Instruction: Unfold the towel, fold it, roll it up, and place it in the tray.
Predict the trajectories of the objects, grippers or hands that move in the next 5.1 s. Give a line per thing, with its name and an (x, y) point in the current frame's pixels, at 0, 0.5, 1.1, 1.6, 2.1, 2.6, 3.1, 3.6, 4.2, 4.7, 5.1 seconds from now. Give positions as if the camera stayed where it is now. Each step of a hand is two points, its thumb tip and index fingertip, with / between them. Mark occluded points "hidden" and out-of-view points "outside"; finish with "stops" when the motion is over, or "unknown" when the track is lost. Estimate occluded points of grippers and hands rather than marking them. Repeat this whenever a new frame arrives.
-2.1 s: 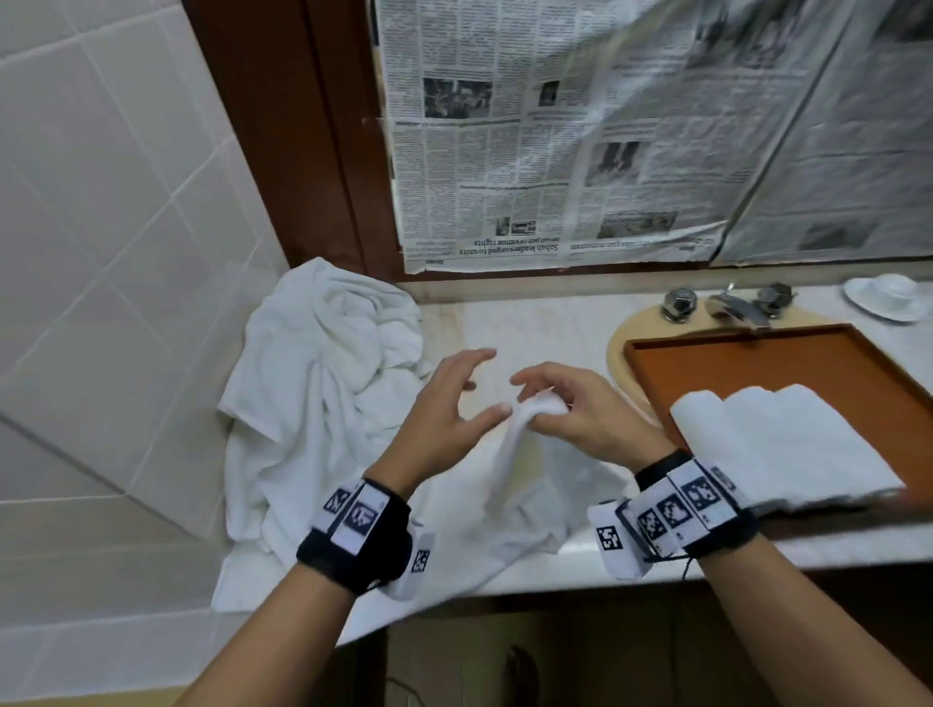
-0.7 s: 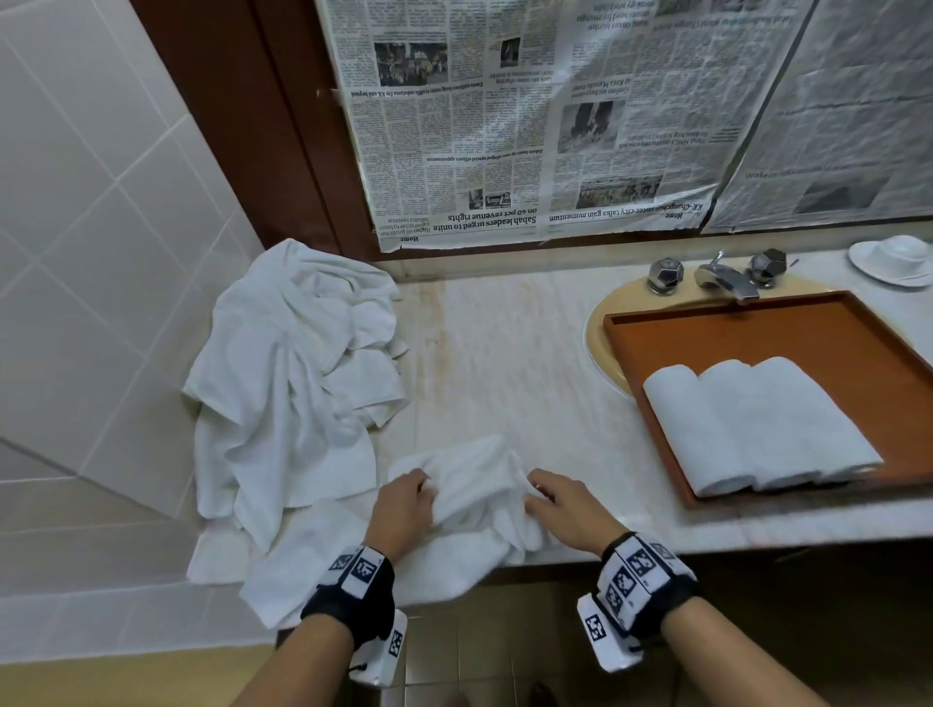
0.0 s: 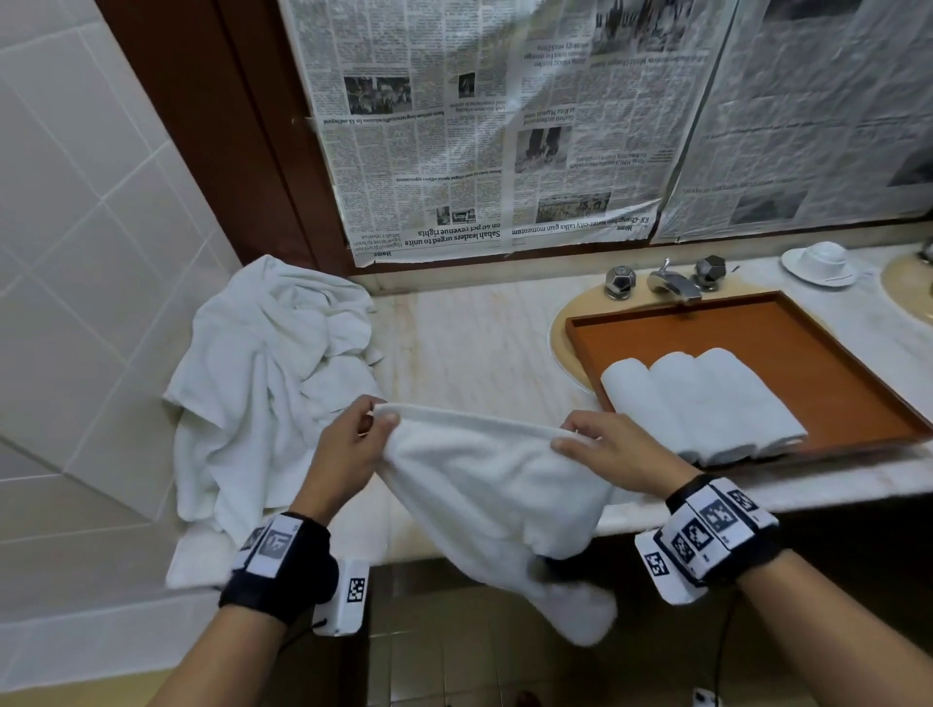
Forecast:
white hand towel: (496, 496) (441, 493) (462, 462) (477, 403) (474, 394) (473, 395) (473, 395) (482, 402) (483, 398) (478, 411) (450, 400)
left hand: (393, 413)/(391, 423) (336, 374)/(330, 383) (342, 351)/(338, 360) (374, 304)/(375, 310) (391, 304)/(390, 312) (442, 323)/(433, 316) (417, 333)/(400, 321) (528, 317)/(542, 309) (504, 302)/(510, 302) (508, 301)/(510, 302) (464, 288)/(465, 288)
right hand: (554, 445)/(568, 451) (586, 392)/(601, 405) (574, 334)/(572, 338) (551, 295)/(553, 293) (529, 298)/(533, 295) (476, 326)/(481, 304) (514, 329)/(527, 310) (539, 345)/(547, 339) (542, 351)/(542, 352) (547, 365)/(552, 367) (490, 340)/(495, 348)

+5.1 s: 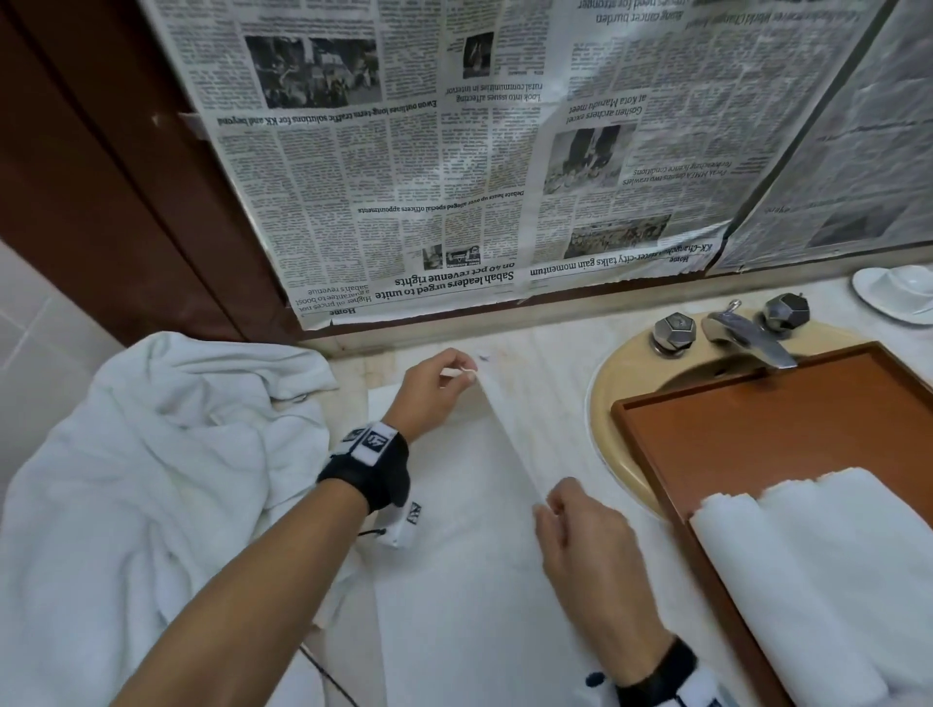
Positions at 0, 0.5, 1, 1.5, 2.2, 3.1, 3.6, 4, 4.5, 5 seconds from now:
white hand towel: (466, 561) (444, 503) (446, 527) (472, 567) (472, 567) (472, 567) (472, 567) (506, 589) (502, 606) (499, 635)
left hand: (472, 372)/(474, 372) (363, 421)/(371, 419) (357, 444)/(360, 425) (399, 426)/(373, 398) (431, 414)/(403, 386) (441, 501)/(437, 464) (448, 524)/(440, 487) (454, 569)/(460, 557) (422, 590)/(438, 579) (413, 596)/(434, 578)
right hand: (539, 506)/(553, 527) (411, 550)/(408, 555) (404, 597)/(395, 568) (433, 445)/(437, 426) (475, 439)/(476, 406) (506, 541)/(506, 504) (534, 524)/(530, 483) (588, 687)/(603, 676) outside outside

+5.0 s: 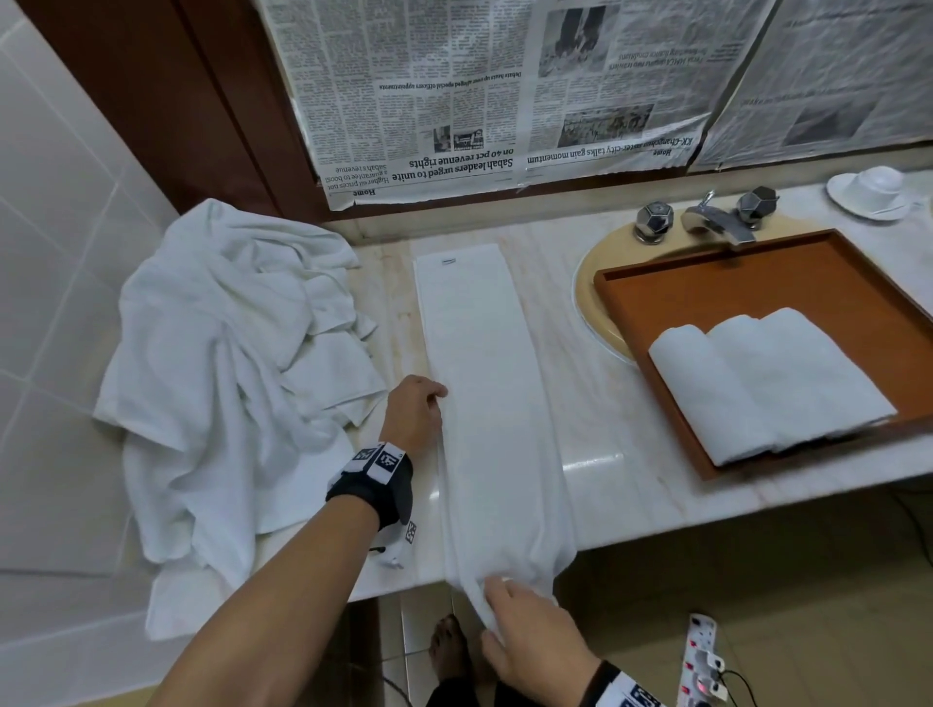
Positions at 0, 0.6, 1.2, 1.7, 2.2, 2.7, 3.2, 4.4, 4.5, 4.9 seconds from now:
white hand towel: (493, 437) (485, 430) (485, 430) (494, 414) (493, 400) (495, 410) (493, 402) (496, 386) stops
left hand: (425, 404)/(442, 395) (447, 449)/(450, 406) (458, 433)/(440, 394) (474, 390)/(453, 358) (467, 321)/(444, 296) (484, 394)/(470, 363) (476, 346)/(451, 320) (491, 437)/(469, 403) (488, 447)/(467, 410) (492, 480)/(472, 443)
right hand: (481, 626)/(476, 590) (496, 452)/(502, 412) (518, 426)/(531, 388) (517, 377)/(513, 347) (499, 313)/(501, 286) (511, 391)/(507, 361) (514, 391)/(512, 361) (551, 437)/(545, 401) (558, 439)/(554, 398) (556, 473)/(556, 433)

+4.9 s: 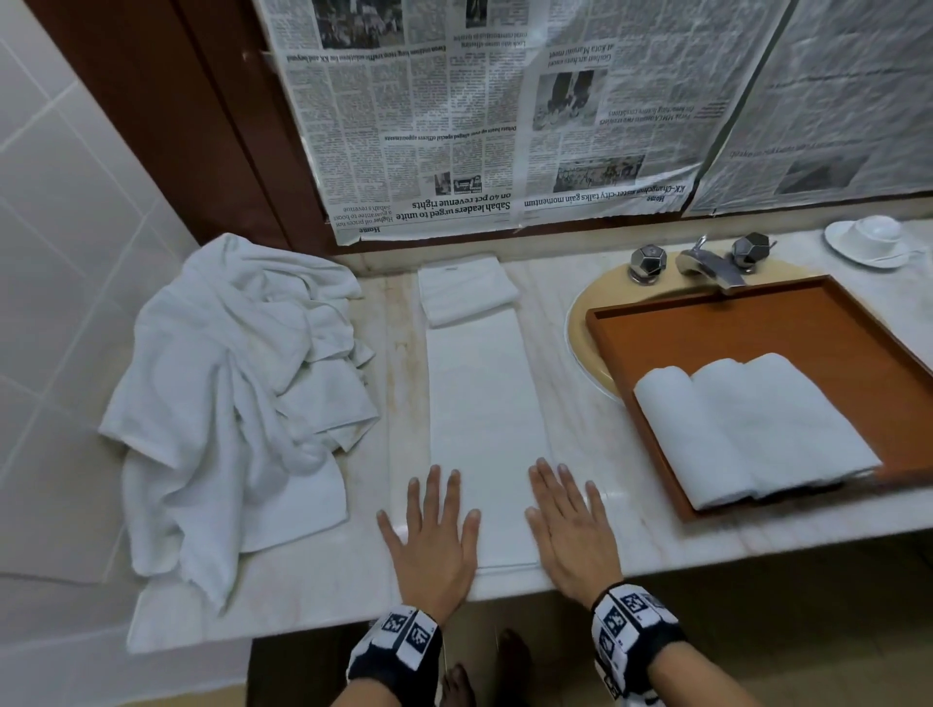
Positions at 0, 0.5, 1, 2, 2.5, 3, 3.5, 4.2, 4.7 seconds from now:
left hand: (471, 512)/(455, 474) (487, 587)/(486, 562) (482, 568)/(475, 543) (457, 524)/(473, 511) (467, 540)/(486, 523) (478, 516)/(485, 505) (465, 515)/(484, 507) (486, 520)/(488, 504) (479, 506)/(473, 499)
right hand: (535, 509)/(538, 468) (542, 582)/(541, 562) (540, 532)/(541, 527) (539, 506)/(545, 507) (541, 562)/(529, 540) (541, 512)/(535, 509) (548, 492)/(555, 494) (544, 506)/(536, 494) (544, 545)/(548, 527)

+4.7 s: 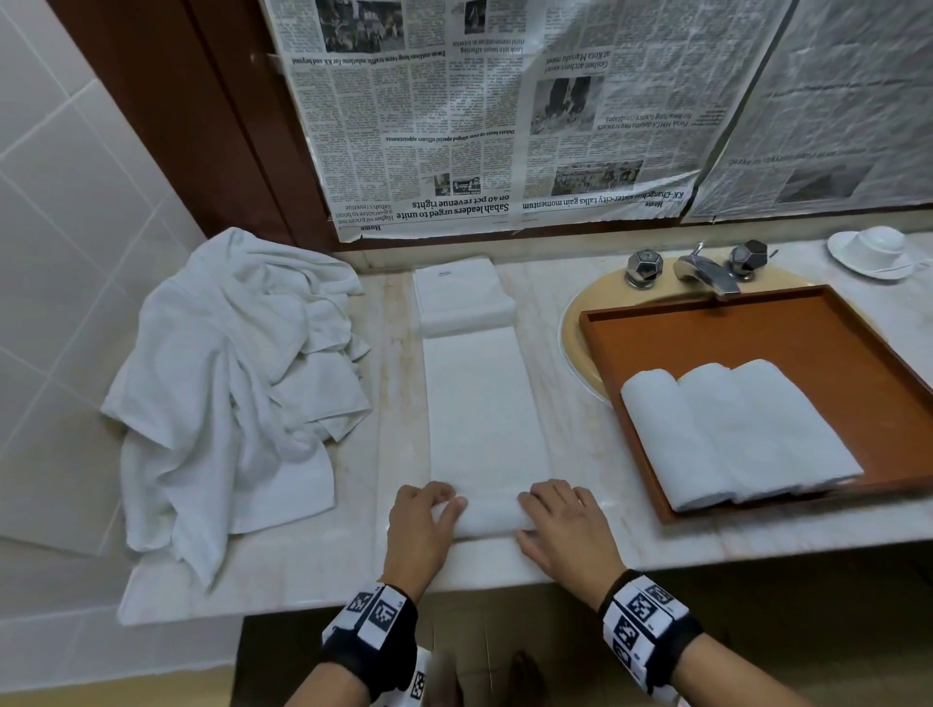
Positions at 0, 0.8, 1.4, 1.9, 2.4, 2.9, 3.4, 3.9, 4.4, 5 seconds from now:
white hand towel: (483, 415) (484, 418) (483, 424) (484, 425) (485, 428) (486, 425) (485, 427) (483, 430) (484, 440) (480, 444)
left hand: (461, 498)/(456, 492) (475, 521)/(469, 495) (471, 511)/(456, 516) (494, 554)/(483, 514) (475, 531)/(466, 493) (467, 491)/(454, 473) (472, 515)/(466, 484) (486, 523)/(474, 488) (485, 521)/(471, 498) (487, 518)/(470, 488)
right hand: (522, 539)/(528, 522) (515, 541)/(514, 522) (528, 534)/(514, 508) (502, 528)/(513, 512) (513, 509)/(522, 512) (506, 524)/(513, 499) (517, 482)/(518, 479) (504, 506)/(508, 487) (501, 527)/(511, 500) (500, 503)/(514, 493)

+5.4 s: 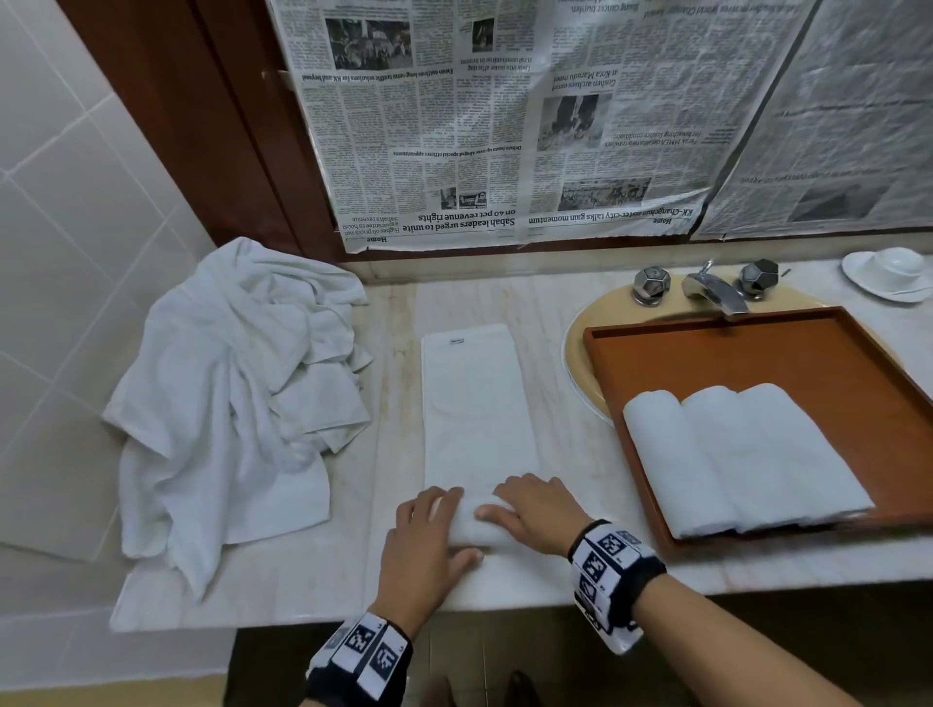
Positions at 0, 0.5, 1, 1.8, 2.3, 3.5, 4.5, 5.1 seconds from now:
white hand towel: (478, 458) (478, 469) (480, 477) (484, 476) (482, 497) (486, 494) (488, 488) (486, 508)
left hand: (483, 549)/(460, 488) (478, 537)/(457, 485) (482, 543)/(469, 510) (481, 520)/(469, 486) (480, 554)/(472, 505) (477, 550)/(471, 500) (486, 537)/(465, 465) (484, 557)/(471, 479)
right hand: (477, 507)/(501, 509) (480, 523)/(502, 506) (489, 551)/(504, 512) (485, 544)/(505, 496) (492, 573)/(511, 512) (497, 540)/(513, 491) (497, 517)/(503, 479) (495, 537)/(505, 485)

